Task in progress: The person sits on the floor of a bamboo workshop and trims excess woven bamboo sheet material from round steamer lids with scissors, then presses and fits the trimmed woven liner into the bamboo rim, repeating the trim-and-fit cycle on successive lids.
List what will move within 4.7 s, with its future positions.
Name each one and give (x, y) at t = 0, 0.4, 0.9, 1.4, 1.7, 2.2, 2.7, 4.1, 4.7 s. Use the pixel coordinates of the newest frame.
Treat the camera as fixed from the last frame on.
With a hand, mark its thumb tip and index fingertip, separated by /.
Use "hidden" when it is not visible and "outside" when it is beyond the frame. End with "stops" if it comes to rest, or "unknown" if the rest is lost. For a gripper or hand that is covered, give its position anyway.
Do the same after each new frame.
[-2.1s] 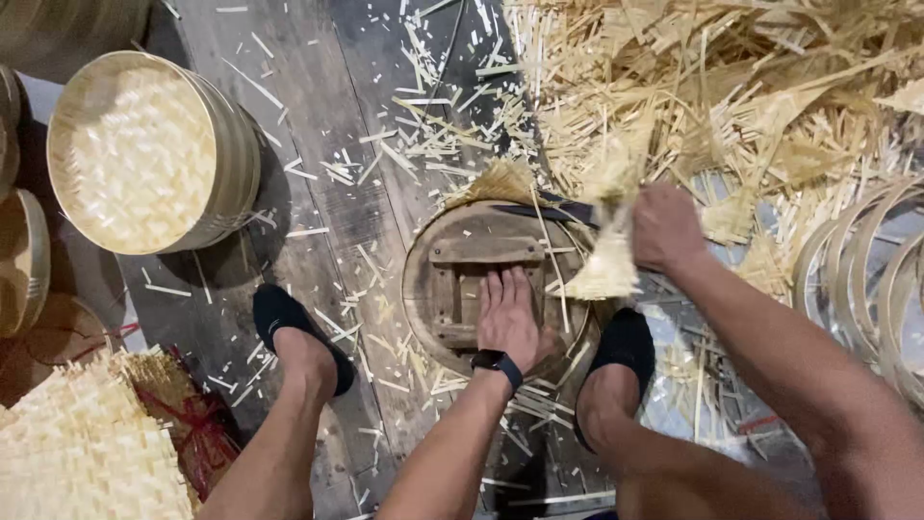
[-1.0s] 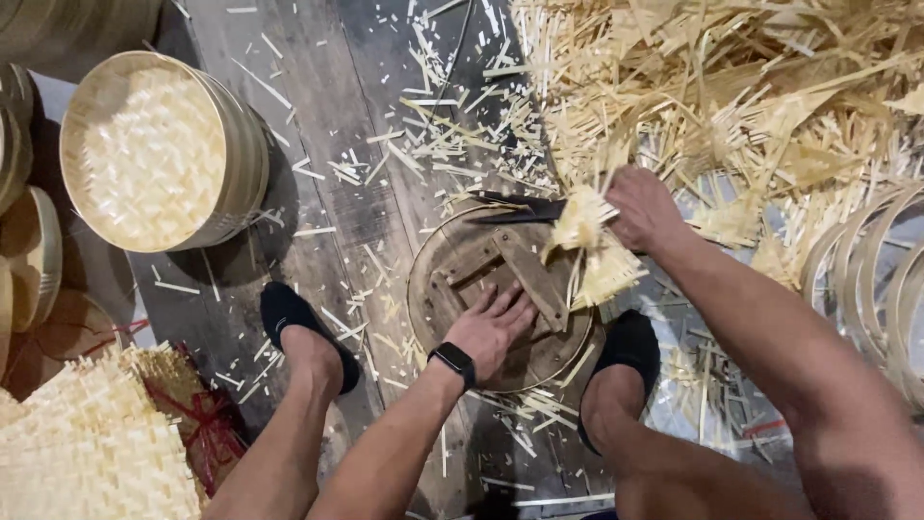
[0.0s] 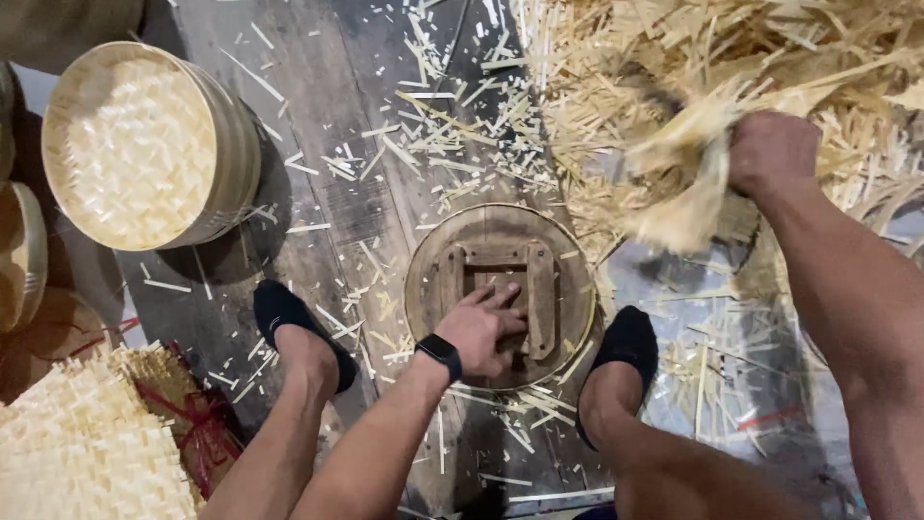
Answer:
black scissors: (676, 110) (751, 131) stops
round wooden mold with handle frame: (498, 296) (498, 296) (498, 296) (499, 291) (503, 269) (493, 274) (526, 264) (487, 264) (487, 264)
round woven bamboo lid: (498, 298) (516, 306) (510, 302) (499, 290) (504, 268) (493, 273) (497, 235) (445, 176) (137, 150)
left hand: (501, 357)/(519, 328) (547, 210)/(538, 199) (558, 216)/(534, 209) (422, 242)/(417, 243) (421, 322)/(430, 323) (470, 361)/(463, 362) (474, 326)/(444, 298) (453, 298)/(462, 275) (221, 226)/(221, 201)
right hand: (705, 165)/(743, 168) (608, 280)/(608, 284) (593, 283)/(599, 286) (585, 306)/(592, 304) (605, 274)/(608, 265) (577, 305)/(584, 305) (543, 217)/(512, 214) (619, 292)/(597, 305) (627, 295)/(608, 311)

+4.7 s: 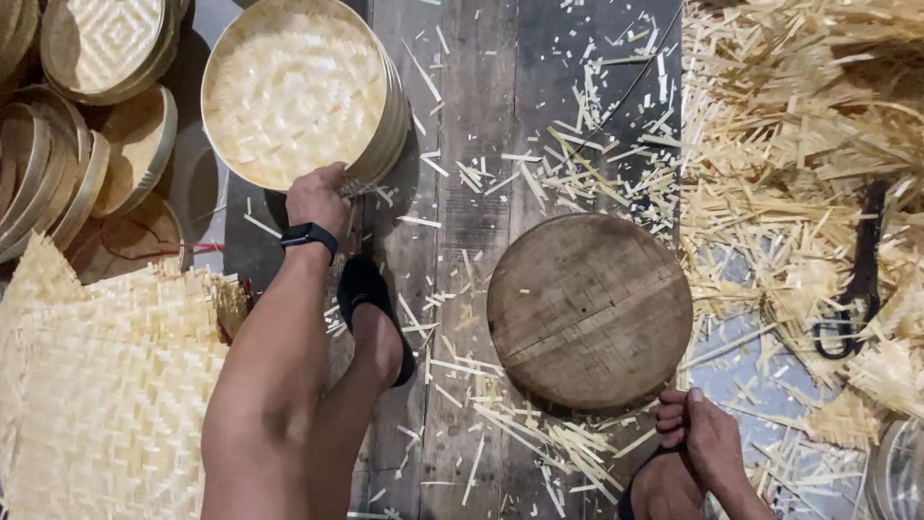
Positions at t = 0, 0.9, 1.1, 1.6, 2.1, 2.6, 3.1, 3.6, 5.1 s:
square woven bamboo sheet: (115, 404) (115, 404) (115, 404) (121, 391) (185, 362) (619, 316) (619, 319) (644, 305) (601, 300)
left hand: (335, 192)/(345, 168) (335, 387)/(357, 357) (286, 369)/(274, 322) (239, 368)/(219, 344) (324, 397)/(340, 342) (548, 317)/(504, 283) (515, 309)/(499, 302) (551, 346)/(547, 337) outside
right hand: (696, 392)/(665, 399) (698, 372)/(677, 382) (690, 366)/(671, 380) (684, 356)/(670, 375) (718, 360)/(691, 358) (704, 345)/(712, 352) (608, 375)/(615, 327) (616, 378)/(620, 348) outside

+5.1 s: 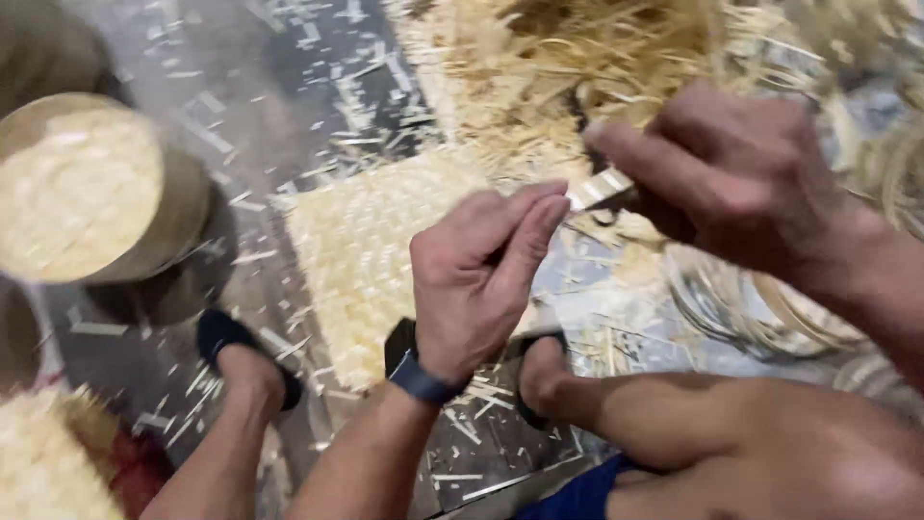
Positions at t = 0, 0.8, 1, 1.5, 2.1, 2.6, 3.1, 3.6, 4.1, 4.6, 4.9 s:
bamboo rim hoop: (595, 191) (519, 304) (448, 175) (401, 185) (424, 249) (421, 247) (432, 263) (436, 264) (451, 249) (456, 256) (460, 272)
left hand: (560, 214)/(554, 182) (386, 242)/(413, 258) (312, 244)/(338, 240) (269, 245)/(302, 233) (344, 284)/(333, 279) (345, 291)/(338, 279) (353, 299)/(348, 291) (357, 291)/(351, 289) (402, 173)/(399, 169) (415, 176)/(417, 169) (430, 182)/(424, 188)
right hand: (617, 184)/(608, 136) (458, 216)/(475, 191) (576, 111)/(544, 128) (528, 164)/(509, 168) (496, 214)/(497, 196) (488, 210)/(492, 202) (499, 221)/(506, 215) (516, 224)/(521, 218) (437, 346)/(422, 288) (451, 327)/(435, 281) (442, 186)/(443, 186)

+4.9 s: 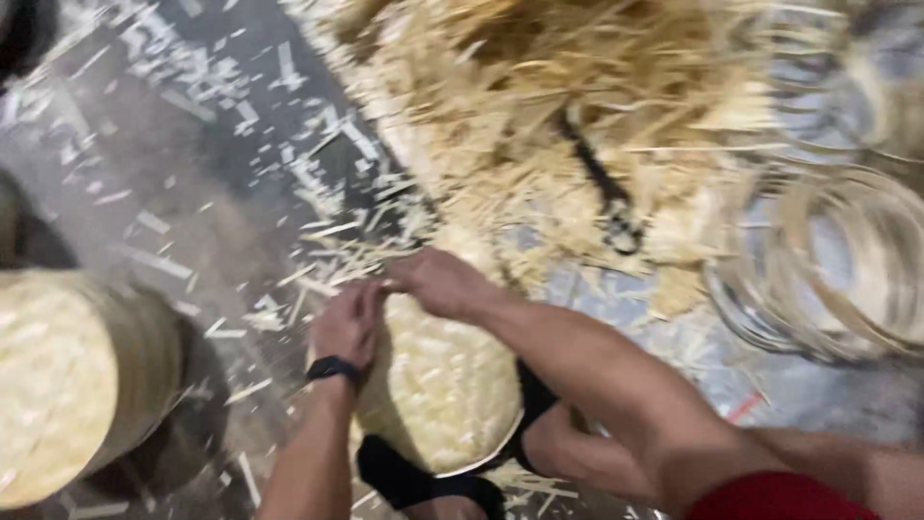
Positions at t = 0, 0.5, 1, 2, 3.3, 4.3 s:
bamboo rim hoop: (437, 378) (428, 362) (430, 361) (434, 349) (424, 372) (428, 359)
left hand: (375, 288)/(372, 287) (368, 274)/(366, 288) (370, 268)/(366, 297) (320, 347)/(334, 343) (228, 452)/(258, 400) (489, 353)/(419, 312)
right hand: (390, 286)/(392, 279) (422, 274)/(418, 270) (433, 265)/(452, 266) (310, 329)/(355, 312) (529, 230)/(492, 256) (608, 219)/(631, 193)

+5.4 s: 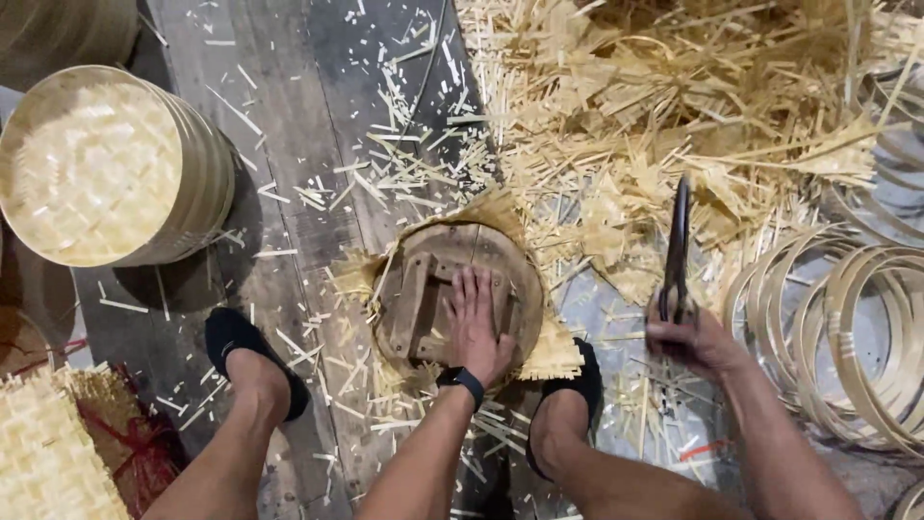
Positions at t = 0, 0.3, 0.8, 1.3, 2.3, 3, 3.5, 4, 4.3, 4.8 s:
black scissors: (674, 274) (638, 306) (556, 272) (566, 260) (567, 253) (536, 246) (526, 243) (531, 248) (532, 242) (522, 239)
square woven bamboo sheet: (456, 300) (456, 300) (454, 302) (456, 308) (463, 315) (463, 318) (459, 320) (455, 319) (461, 317) (458, 310)
woven bamboo offcut: hidden hidden hidden hidden hidden (509, 220) (550, 236) (569, 257) (587, 268) (553, 246)
left hand: (501, 336)/(483, 267) (501, 336)/(480, 268) (497, 339)/(477, 271) (492, 349)/(488, 280) (523, 324)/(460, 288) (503, 363)/(481, 305) (469, 355)/(486, 322) (514, 329)/(464, 274) (515, 351)/(496, 285) (482, 372)/(505, 313)
right hand: (650, 331)/(650, 317) (631, 355)/(654, 351) (581, 294)/(608, 290) (603, 275)/(620, 270) (602, 283)/(613, 248) (568, 273)/(590, 247) (569, 261)/(586, 243) (586, 257)/(585, 238) (579, 260)/(603, 239) (567, 268)/(587, 252)

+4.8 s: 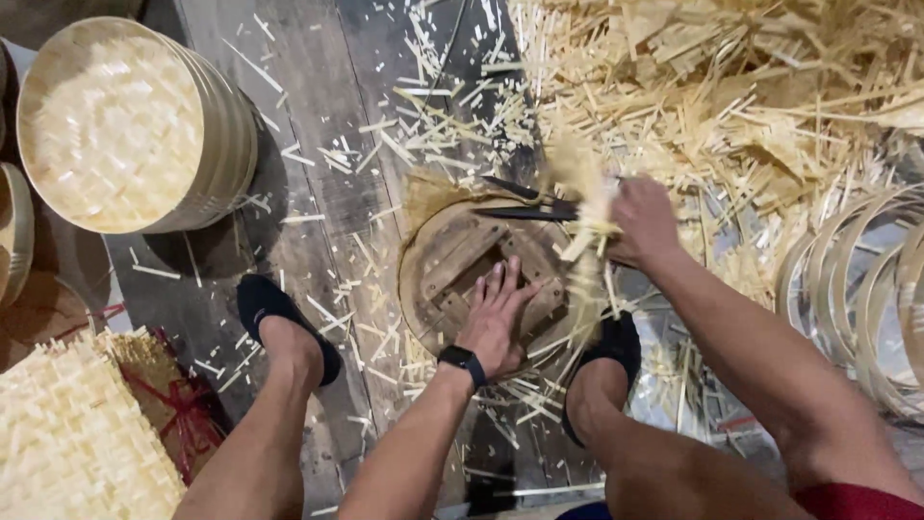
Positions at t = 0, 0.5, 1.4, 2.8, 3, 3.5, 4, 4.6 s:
black scissors: (554, 209) (548, 211) (581, 216) (540, 221) (586, 196) (692, 185) (692, 195) (692, 195)
round wooden mold with handle frame: (488, 286) (489, 287) (488, 290) (483, 305) stops
square woven bamboo sheet: (485, 283) (488, 282) (488, 290) (483, 305) (485, 306) (497, 301) (496, 311) (489, 307)
bamboo rim hoop: (488, 287) (488, 287) (488, 290) (483, 305) (485, 306) (497, 301) (496, 311) (489, 307)
woven bamboo offcut: (586, 217) (584, 192) (620, 220) (563, 215) (589, 208) hidden hidden hidden
left hand: (511, 346)/(536, 287) (557, 301)/(508, 257) (506, 332)/(520, 297) (502, 351)/(517, 287) (503, 363)/(523, 299) (507, 210)/(500, 201) (542, 230)/(522, 226) (429, 239)/(422, 241)
right hand: (601, 240)/(623, 223) (620, 219)/(624, 216) (630, 217)/(644, 224) (583, 241)/(609, 218) (629, 226)/(650, 211) (676, 234)/(728, 209) (574, 288)/(581, 294) (572, 315)/(582, 321)

